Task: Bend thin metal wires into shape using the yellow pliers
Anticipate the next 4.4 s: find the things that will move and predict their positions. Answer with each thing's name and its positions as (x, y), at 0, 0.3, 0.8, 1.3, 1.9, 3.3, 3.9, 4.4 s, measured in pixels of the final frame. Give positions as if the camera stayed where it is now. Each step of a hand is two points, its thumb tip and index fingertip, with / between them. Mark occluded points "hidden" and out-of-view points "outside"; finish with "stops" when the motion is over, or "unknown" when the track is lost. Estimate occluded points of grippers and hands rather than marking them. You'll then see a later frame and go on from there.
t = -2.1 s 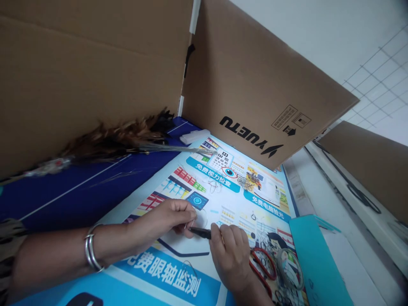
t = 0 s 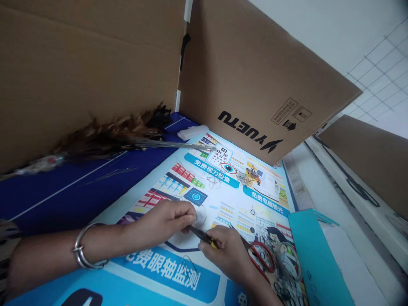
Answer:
yellow-handled pliers: (208, 239) (208, 240) (208, 230) (203, 231) (202, 231) (205, 246) (206, 230) (209, 225)
thin metal wire: (197, 218) (198, 219) (196, 212) (191, 217) (190, 218) (190, 240) (193, 213) (192, 211)
left hand: (195, 217)/(191, 226) (194, 221)/(190, 230) (197, 206)/(198, 208) (201, 209)/(192, 217) (200, 210)/(191, 218) (188, 230)/(195, 231) (187, 202)/(188, 208) (186, 208)/(194, 207)
right hand: (204, 244)/(215, 251) (202, 248)/(212, 255) (206, 231)/(207, 228) (212, 233)/(208, 222) (210, 234)/(207, 223) (195, 256)/(210, 261) (199, 236)/(204, 238) (201, 231)/(204, 230)

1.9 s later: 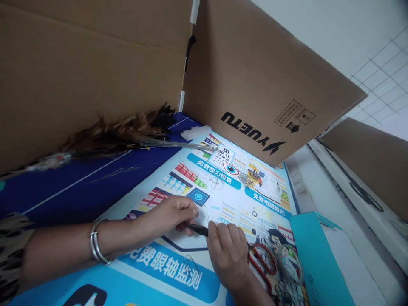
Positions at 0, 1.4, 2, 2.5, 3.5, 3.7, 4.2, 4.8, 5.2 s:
yellow-handled pliers: (205, 231) (207, 246) (208, 230) (211, 225) (210, 226) (210, 225) (210, 232) (209, 236) (203, 239)
thin metal wire: (193, 218) (193, 240) (196, 213) (195, 211) hidden hidden hidden hidden hidden
thin metal wire: hidden hidden hidden hidden (197, 246) (197, 248) (197, 242) (200, 240) (194, 231)
left hand: (203, 211)/(194, 218) (191, 230)/(198, 232) (190, 202)/(191, 208) (189, 208)/(197, 207) (188, 263)/(195, 262) (190, 262)/(192, 266) (193, 237)/(195, 242) (195, 237)/(195, 243) (196, 224)/(193, 229)
right hand: (213, 234)/(209, 223) (198, 256)/(212, 262) (201, 236)/(206, 239) (204, 231)/(206, 230) (201, 230)/(205, 227) (201, 231)/(205, 229) (202, 239)/(203, 238) (202, 242)/(208, 248) (196, 245)/(199, 250)

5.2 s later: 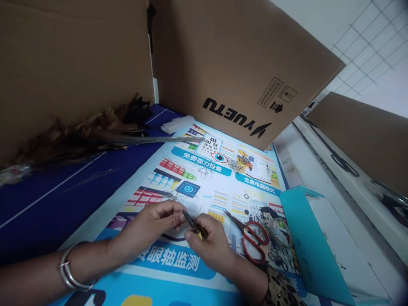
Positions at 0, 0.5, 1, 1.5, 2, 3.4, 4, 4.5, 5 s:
yellow-handled pliers: (195, 226) (197, 226) (208, 214) (201, 216) (201, 217) (198, 219) (200, 221) (202, 226) (203, 217)
thin metal wire: (186, 220) (189, 219) (189, 207) (182, 211) (181, 212) (181, 212) (183, 210) (189, 210) (185, 204)
left hand: (186, 214)/(185, 219) (189, 219)/(187, 225) (185, 200)/(182, 210) (184, 198)/(179, 211) (184, 199)/(180, 212) (185, 204)/(180, 211) (183, 205)/(181, 213) (182, 211)/(181, 219) (183, 198)/(179, 206)
right hand: (189, 232)/(193, 236) (188, 233)/(193, 236) (207, 214)/(208, 211) (207, 217)/(205, 209) (207, 218)/(204, 210) (206, 219)/(202, 212) (201, 222)/(203, 222) (200, 232)/(207, 236) (203, 219)/(203, 215)

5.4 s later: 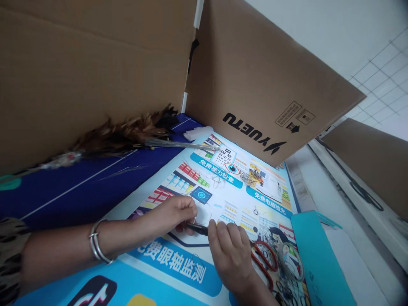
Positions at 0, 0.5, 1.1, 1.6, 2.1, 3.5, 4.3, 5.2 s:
left hand: (203, 209)/(194, 217) (203, 213)/(194, 217) (203, 215)/(194, 219) (202, 216)/(194, 219) (202, 217)/(193, 219) (201, 223)/(194, 225) (203, 222)/(194, 225) (203, 219)/(193, 223)

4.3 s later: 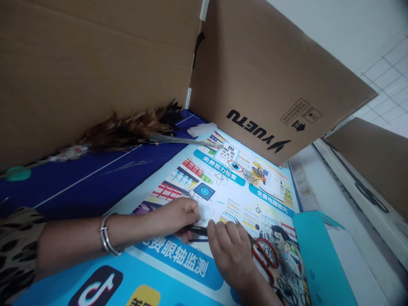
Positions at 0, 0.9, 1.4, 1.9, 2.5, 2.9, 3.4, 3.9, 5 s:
yellow-handled pliers: (204, 231) (206, 230) (205, 229) (205, 230) (204, 230) (204, 231) (205, 232) (209, 238) (208, 231)
left hand: (206, 218)/(198, 221) (207, 215)/(197, 219) (207, 217)/(198, 219) (204, 218)/(198, 220) (206, 218)/(198, 220) (206, 218)/(198, 221) (206, 217)/(197, 219) (201, 224)/(193, 231) (198, 201)/(194, 209)
right hand: (215, 235)/(209, 222) (216, 233)/(211, 222) (216, 236)/(210, 222) (216, 235)/(211, 221) (216, 235)/(210, 222) (215, 234)/(210, 222) (213, 233)/(210, 229) (206, 244)/(212, 247) (203, 237)/(206, 237)

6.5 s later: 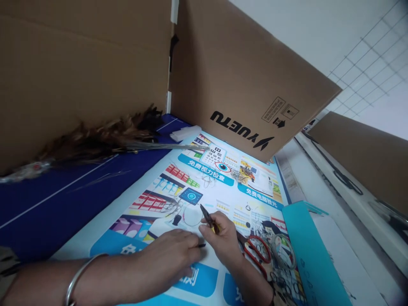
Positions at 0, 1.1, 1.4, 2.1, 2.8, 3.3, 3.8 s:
yellow-handled pliers: (211, 222) (205, 234) (206, 235) (206, 233) (204, 227) stops
thin metal wire: (200, 245) (194, 235) (194, 236) (197, 232) (190, 215) (186, 216) (186, 217)
left hand: (190, 266)/(202, 261) (192, 242)/(190, 240) (193, 240)/(190, 238) (199, 230)/(194, 232) (194, 204)/(188, 216) stops
right hand: (202, 226)/(202, 223) (195, 242)/(200, 244) (197, 242)/(197, 242) (193, 242)/(202, 236) (204, 230)/(205, 228) (211, 226)/(207, 218) (211, 226)/(207, 218)

